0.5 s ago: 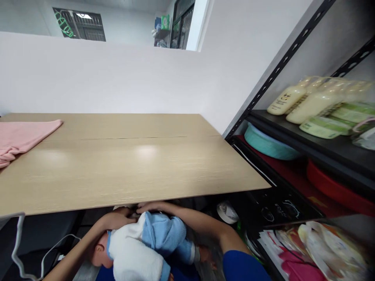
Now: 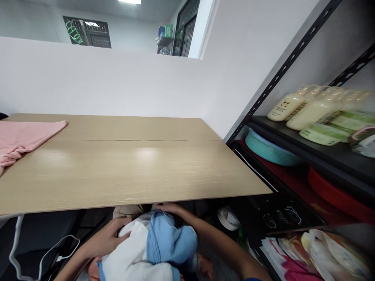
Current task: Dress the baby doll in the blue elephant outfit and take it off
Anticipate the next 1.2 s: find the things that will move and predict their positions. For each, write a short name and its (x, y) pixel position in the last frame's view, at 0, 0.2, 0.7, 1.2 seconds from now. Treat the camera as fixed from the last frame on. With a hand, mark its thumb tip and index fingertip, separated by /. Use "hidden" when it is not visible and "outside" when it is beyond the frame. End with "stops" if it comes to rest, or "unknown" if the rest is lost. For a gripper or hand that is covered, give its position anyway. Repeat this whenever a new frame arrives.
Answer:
left hand: (134, 234)/(134, 235) (131, 230)/(134, 228) (129, 227)/(131, 226) (128, 225)/(131, 225)

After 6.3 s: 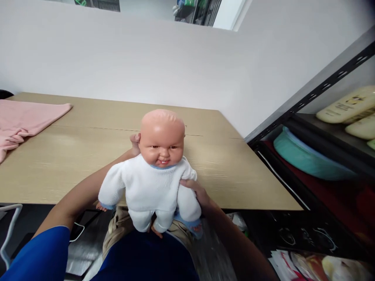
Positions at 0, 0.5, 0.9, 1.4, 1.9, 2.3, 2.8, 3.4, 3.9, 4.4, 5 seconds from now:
baby doll in white clothes: hidden (154, 171) (156, 162) (156, 149) (156, 147) (156, 146) (156, 146) (156, 146) (156, 143) (157, 140) (157, 140)
blue elephant overalls: (190, 225) (190, 225) (190, 225) (190, 225) (190, 225) (190, 225) (190, 225) (190, 225) (190, 225) (190, 225) (181, 215)

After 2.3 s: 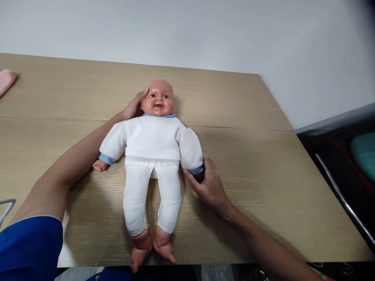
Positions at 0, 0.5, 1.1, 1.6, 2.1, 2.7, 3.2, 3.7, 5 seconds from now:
blue elephant overalls: (197, 249) (197, 249) (197, 249) (197, 249) (197, 249) (186, 235) (180, 243) outside outside
left hand: (147, 86)/(160, 96) (151, 85)/(160, 93) (151, 86)/(159, 93) (154, 86)/(162, 102) (138, 80)/(135, 88) (179, 262)/(174, 250) (167, 248)/(162, 234) outside unknown
right hand: (184, 169)/(194, 154) (184, 168)/(193, 154) (184, 167)/(192, 151) (187, 163)/(196, 146) (192, 158)/(214, 136) (186, 241)/(187, 225) (204, 248)/(202, 227) outside outside

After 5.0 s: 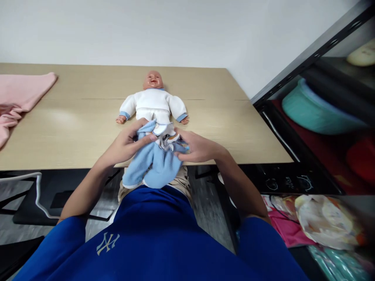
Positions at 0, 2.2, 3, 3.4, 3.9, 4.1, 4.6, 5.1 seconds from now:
blue elephant overalls: (154, 158) (151, 154) (152, 154) (153, 148) (153, 138) (155, 138) (161, 138) (168, 133)
left hand: (159, 137)/(152, 138) (147, 160)/(141, 161) (149, 159)/(141, 153) (144, 151)/(143, 142) (142, 142)/(143, 136) (137, 129)/(135, 128) (158, 135)/(158, 125) (166, 139)/(162, 135)
right hand: (171, 156)/(162, 140) (153, 148)/(148, 144) (155, 156)/(152, 142) (156, 152)/(154, 141) (155, 142)/(153, 130) (163, 134)/(166, 129) (170, 143)/(165, 127) (174, 123)/(169, 129)

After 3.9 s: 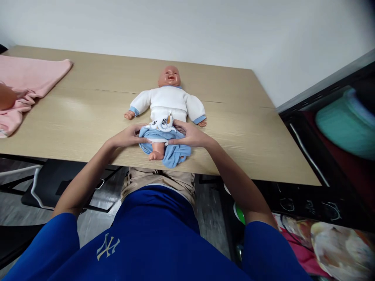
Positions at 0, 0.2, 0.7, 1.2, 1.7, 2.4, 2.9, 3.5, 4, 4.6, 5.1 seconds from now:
blue elephant overalls: (165, 139) (167, 139) (174, 141) (182, 137) (185, 135) (181, 131) (181, 132) (188, 138) (187, 155) (186, 153) (186, 148)
left hand: (152, 142)/(154, 136) (148, 127)/(147, 125) (172, 137)/(172, 125) (181, 143)/(176, 137) (177, 145)/(175, 143) (182, 135)/(176, 138) (176, 138)/(175, 139) (182, 139)/(178, 139) (175, 154)/(181, 145) (178, 152)/(180, 141) (178, 148)/(182, 134)
right hand: (167, 144)/(165, 131) (178, 136)/(180, 130) (184, 147)/(180, 128) (192, 126)/(184, 132) (195, 128)/(191, 138) (193, 130)/(184, 140) (204, 143)/(183, 143) (192, 138)/(192, 139) (193, 160)/(196, 160) (190, 156)/(191, 154) (187, 154)/(194, 149)

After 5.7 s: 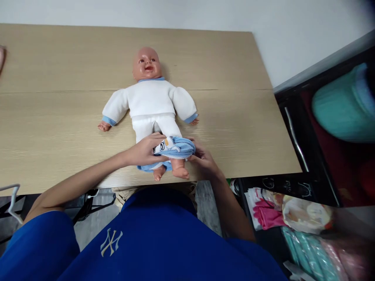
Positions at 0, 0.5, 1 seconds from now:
blue elephant overalls: (173, 150) (170, 154) (163, 149)
left hand: (172, 159)/(167, 155) (169, 154)/(162, 146) (139, 151)/(137, 151)
right hand: (184, 156)/(180, 147) (184, 147)/(185, 148) (181, 132)/(182, 131)

